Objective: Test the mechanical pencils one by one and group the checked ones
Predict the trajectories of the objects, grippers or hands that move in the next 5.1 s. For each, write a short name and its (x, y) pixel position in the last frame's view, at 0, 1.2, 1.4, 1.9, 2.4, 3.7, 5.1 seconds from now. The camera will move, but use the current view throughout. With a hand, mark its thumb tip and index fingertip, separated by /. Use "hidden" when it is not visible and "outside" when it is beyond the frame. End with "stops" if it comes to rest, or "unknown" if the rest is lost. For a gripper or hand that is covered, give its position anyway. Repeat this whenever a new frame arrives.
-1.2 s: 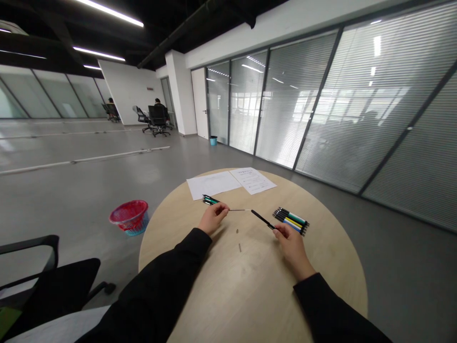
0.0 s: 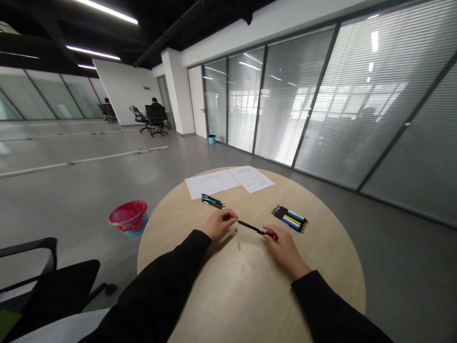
black mechanical pencil: (254, 229) (254, 229) (254, 229) (254, 229) (254, 230) (264, 217) (256, 228)
small metal spring: (239, 246) (239, 246) (239, 246) (239, 246) (239, 246) hidden (235, 219)
left hand: (237, 220)/(236, 221) (236, 221)/(234, 223) (237, 221)/(234, 223) (236, 221)/(234, 224) (236, 222)/(233, 225) (237, 245)/(241, 247) (233, 218)/(230, 218)

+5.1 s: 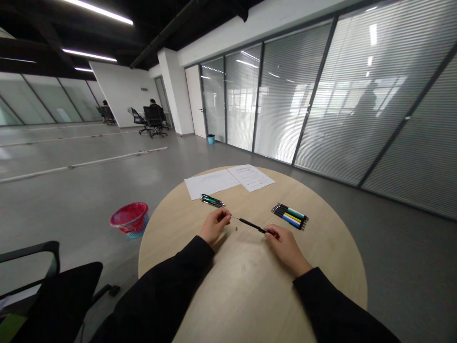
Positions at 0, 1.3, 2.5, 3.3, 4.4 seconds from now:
left hand: (232, 217)/(230, 217) (235, 221)/(233, 222) (236, 222)/(233, 222) (236, 222)/(233, 222) (240, 224)/(236, 223)

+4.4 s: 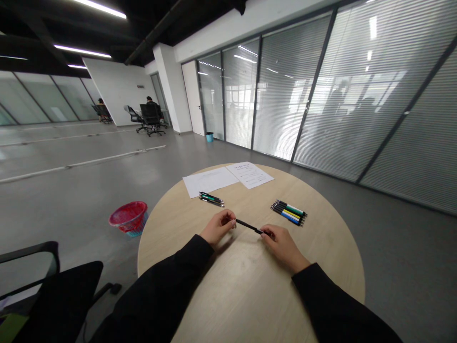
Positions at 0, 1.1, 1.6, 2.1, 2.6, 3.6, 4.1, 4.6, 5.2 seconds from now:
left hand: (239, 222)/(235, 221) (235, 223)/(232, 227) (233, 213)/(230, 221) (236, 215)/(231, 223) (237, 216)/(231, 224) (237, 215)/(230, 228) (236, 216)/(230, 227) (238, 221)/(234, 221) (234, 214)/(233, 219)

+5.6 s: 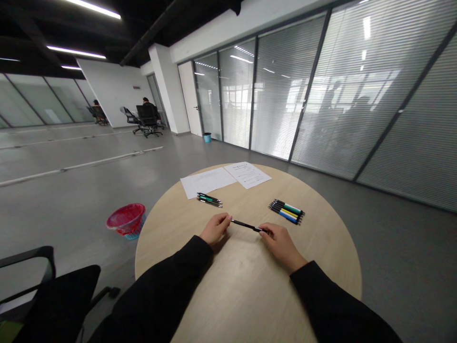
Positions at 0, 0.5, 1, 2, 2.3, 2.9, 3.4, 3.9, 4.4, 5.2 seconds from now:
left hand: (233, 216)/(226, 227) (236, 223)/(234, 220) (234, 217)/(227, 229) (235, 221)/(230, 225) (233, 216)/(229, 227) (235, 221)/(232, 224) (235, 221)/(231, 229) (235, 220)/(227, 233) (236, 221)/(228, 232) (235, 220)/(231, 227)
right hand: (262, 233)/(257, 233) (262, 232)/(257, 233) (262, 232)/(258, 233) (262, 232)/(257, 232) (262, 233)/(257, 232) (262, 232)/(257, 232) (262, 232)/(257, 232) (262, 231)/(258, 229) (262, 230)/(258, 229) (268, 223)/(265, 221)

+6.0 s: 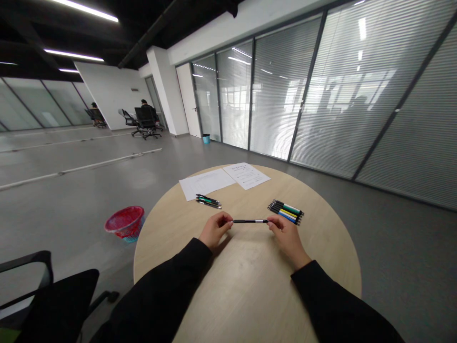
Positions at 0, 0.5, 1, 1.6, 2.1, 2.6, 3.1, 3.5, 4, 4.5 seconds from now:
right hand: (269, 223)/(267, 221) (270, 222)/(267, 221) (269, 222)/(268, 222) (269, 222)/(268, 224) (270, 222)/(268, 225) (269, 221)/(269, 227) (269, 221)/(269, 229) (269, 222)/(270, 229) (269, 222)/(271, 231) (268, 223)/(265, 221)

